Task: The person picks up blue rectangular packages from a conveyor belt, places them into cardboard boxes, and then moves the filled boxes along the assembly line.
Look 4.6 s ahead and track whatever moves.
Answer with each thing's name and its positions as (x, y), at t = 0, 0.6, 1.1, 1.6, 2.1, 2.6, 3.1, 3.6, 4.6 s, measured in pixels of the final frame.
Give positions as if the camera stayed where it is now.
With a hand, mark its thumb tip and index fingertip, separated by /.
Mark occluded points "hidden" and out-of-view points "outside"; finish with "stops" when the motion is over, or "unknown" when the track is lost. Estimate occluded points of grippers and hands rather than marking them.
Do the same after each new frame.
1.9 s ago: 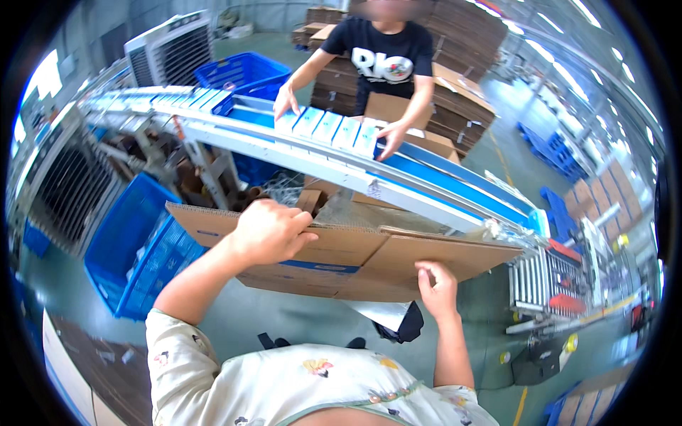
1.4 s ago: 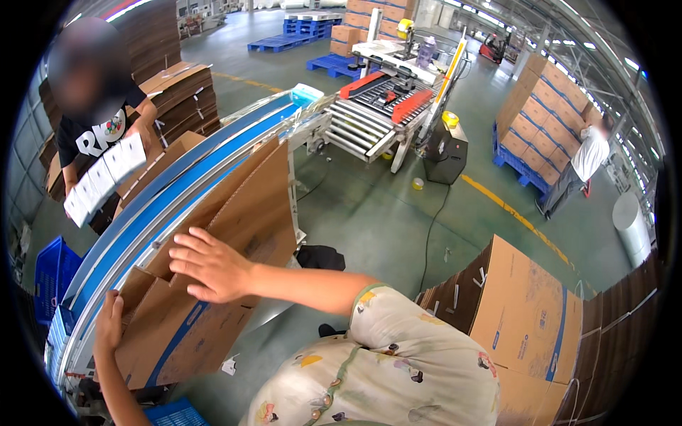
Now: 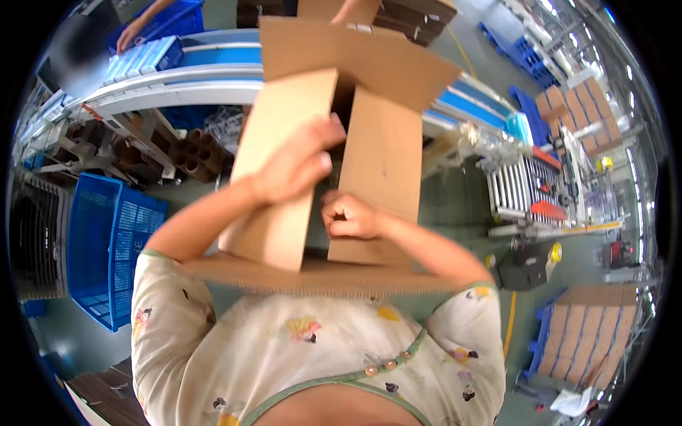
brown cardboard box: (325, 165) (349, 151) (328, 146) (330, 152) (342, 156) (322, 165) (326, 161) (350, 160) (274, 180)
left hand: (327, 159)/(344, 134) (315, 181)/(330, 162) (225, 150)/(231, 124) (239, 162)/(235, 142) (235, 134)/(243, 110) (239, 148)/(236, 117) (252, 137)/(247, 111) (264, 196)/(273, 199) (266, 305)/(297, 263)
right hand: (329, 230)/(341, 232) (340, 235)/(375, 213) (335, 155)/(351, 156) (363, 67)/(380, 56) (350, 156)/(361, 127) (388, 132)/(403, 125) (381, 136)/(401, 125) (425, 139)/(440, 131) (352, 218)/(337, 218)

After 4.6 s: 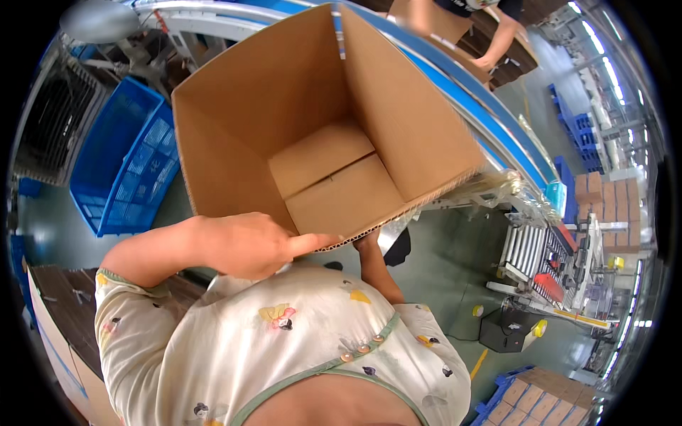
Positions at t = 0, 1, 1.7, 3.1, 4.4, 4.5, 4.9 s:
brown cardboard box: (320, 149) (368, 170) (356, 176) (347, 182) (349, 175) (349, 180) (343, 179)
left hand: (275, 265)/(325, 234) (291, 138)/(295, 113) (269, 136)/(260, 123) (290, 134)/(285, 115) (284, 232)/(293, 215) (285, 233)/(290, 218) (280, 218)/(280, 217)
right hand: (376, 215)/(361, 211) (430, 201)/(435, 201) (430, 203)/(432, 211) (412, 214)/(422, 216) (352, 264)/(365, 244) (356, 260)/(369, 240) (344, 250)/(350, 246)

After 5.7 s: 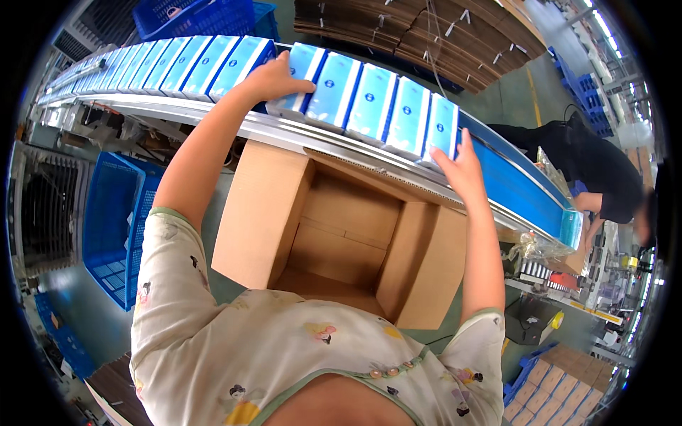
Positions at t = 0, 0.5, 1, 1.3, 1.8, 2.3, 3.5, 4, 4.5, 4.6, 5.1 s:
row of five blue packages: (371, 104) (411, 133) (332, 283) (335, 282) stops
row of five blue packages: hidden hidden hidden (298, 96) (298, 96) (367, 97) (345, 257) stops
single blue and white package: (371, 104) (409, 137) (331, 283) (337, 282) (340, 277) (340, 277) (340, 277) (340, 277) (337, 279) (337, 280) (337, 292)
left hand: (310, 87)/(284, 58) (330, 96)/(287, 32) (316, 269)/(309, 265) (351, 268)/(348, 263) (301, 93)/(288, 75) (303, 77)/(271, 55) (329, 238)/(312, 232) (329, 198)/(334, 187) (277, 212)/(281, 205) (257, 227)/(262, 223) (338, 279)/(353, 237)
right hand: (435, 150)/(462, 128) (481, 166)/(514, 140) (366, 285)/(369, 282) (349, 280)/(349, 267) (381, 262)/(377, 269) (452, 172)/(482, 148) (374, 250)/(382, 247) (388, 227)/(383, 222) (330, 275)/(349, 272) (325, 275)/(346, 271) (358, 292)/(371, 267)

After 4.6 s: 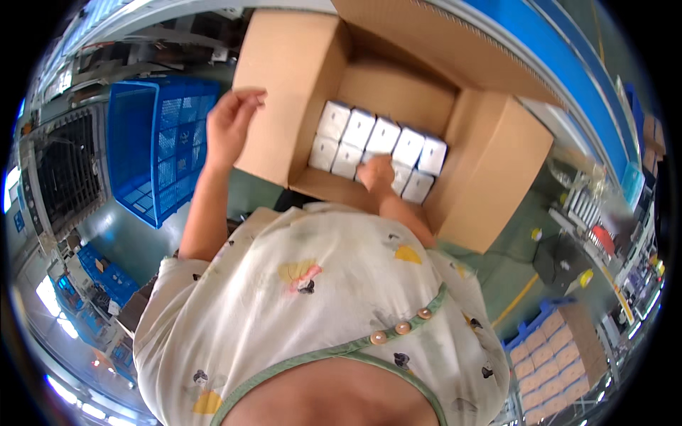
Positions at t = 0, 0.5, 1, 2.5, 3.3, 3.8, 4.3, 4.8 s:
single blue and white package: (370, 168) (349, 180) (110, 117) hidden hidden hidden hidden hidden
single blue and white package: hidden outside outside (373, 170) stops
row of five blue packages: hidden hidden hidden hidden (538, 11) (489, 128) (393, 110) (399, 108)
left hand: (256, 99)/(264, 94) (361, 163)/(385, 108) (93, 150)/(77, 155) outside outside (378, 92)/(320, 2) (375, 81)/(362, 79) outside
right hand: (358, 163)/(384, 160) (390, 185)/(410, 155) outside (450, 66)/(451, 41) (568, 62)/(575, 60) (538, 189)/(578, 172) (429, 104)/(439, 109) (423, 102)/(422, 96)

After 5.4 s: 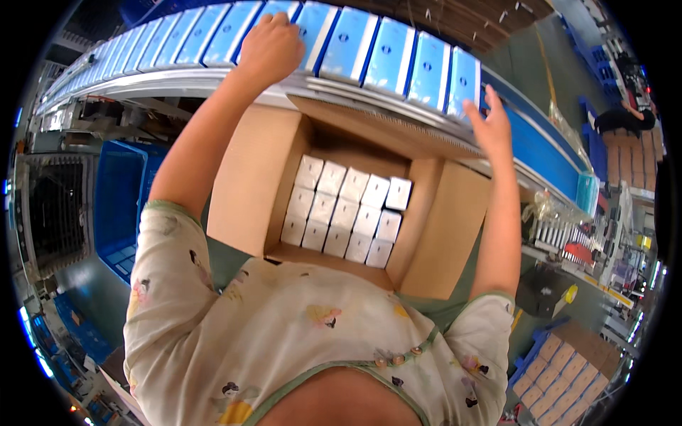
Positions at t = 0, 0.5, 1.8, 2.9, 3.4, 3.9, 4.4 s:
row of five blue packages: (389, 55) (448, 87) (360, 151) stops
row of five blue packages: (197, 37) (197, 37) (197, 37) (197, 37) (197, 37) (197, 37) (479, 95)
left hand: (300, 39)/(289, 24) (401, 42)/outside (318, 185)/(321, 159) (326, 150)/(320, 125) (289, 78)/(291, 74) (360, 41)/(337, 21) (415, 70)/(396, 49)
right hand: (463, 97)/(484, 83) (504, 99)/(507, 94) (403, 198)/(406, 186) (319, 154)/(316, 153) (470, 155)/(472, 141) (496, 117)/(521, 106) (518, 127)/(533, 118)

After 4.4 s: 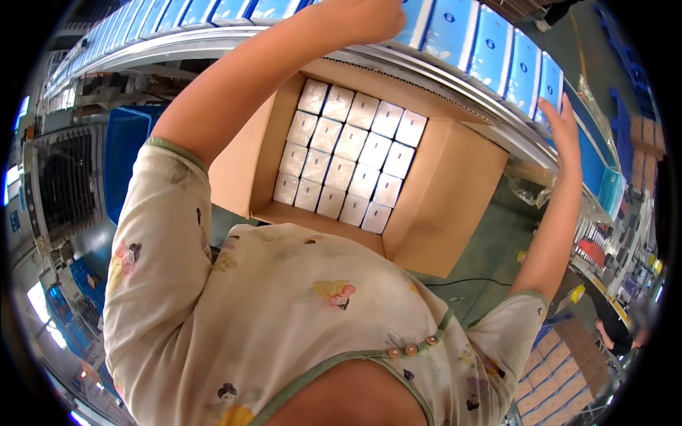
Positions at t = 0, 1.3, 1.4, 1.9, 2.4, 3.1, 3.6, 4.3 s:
row of five blue packages: (488, 48) (323, 215) (318, 217) stops
row of five blue packages: hidden (365, 5) (365, 5) (425, 51) (389, 156) (332, 183) stops
row of five blue packages: hidden hidden (166, 13) hidden hidden hidden outside (332, 124)
left hand: (406, 16)/outside (280, 139)/(277, 136) (232, 29)/(232, 22) outside (311, 136)/(299, 16) (250, 65)/(257, 67) outside (229, 65)/(209, 21)
right hand: (541, 98)/(559, 94) (371, 210)/(378, 204) (406, 166)/(406, 152) (502, 55)/(508, 46) (550, 174)/(577, 154) (392, 168)/(399, 166) (452, 29)/(477, 22) (490, 144)/(559, 124)

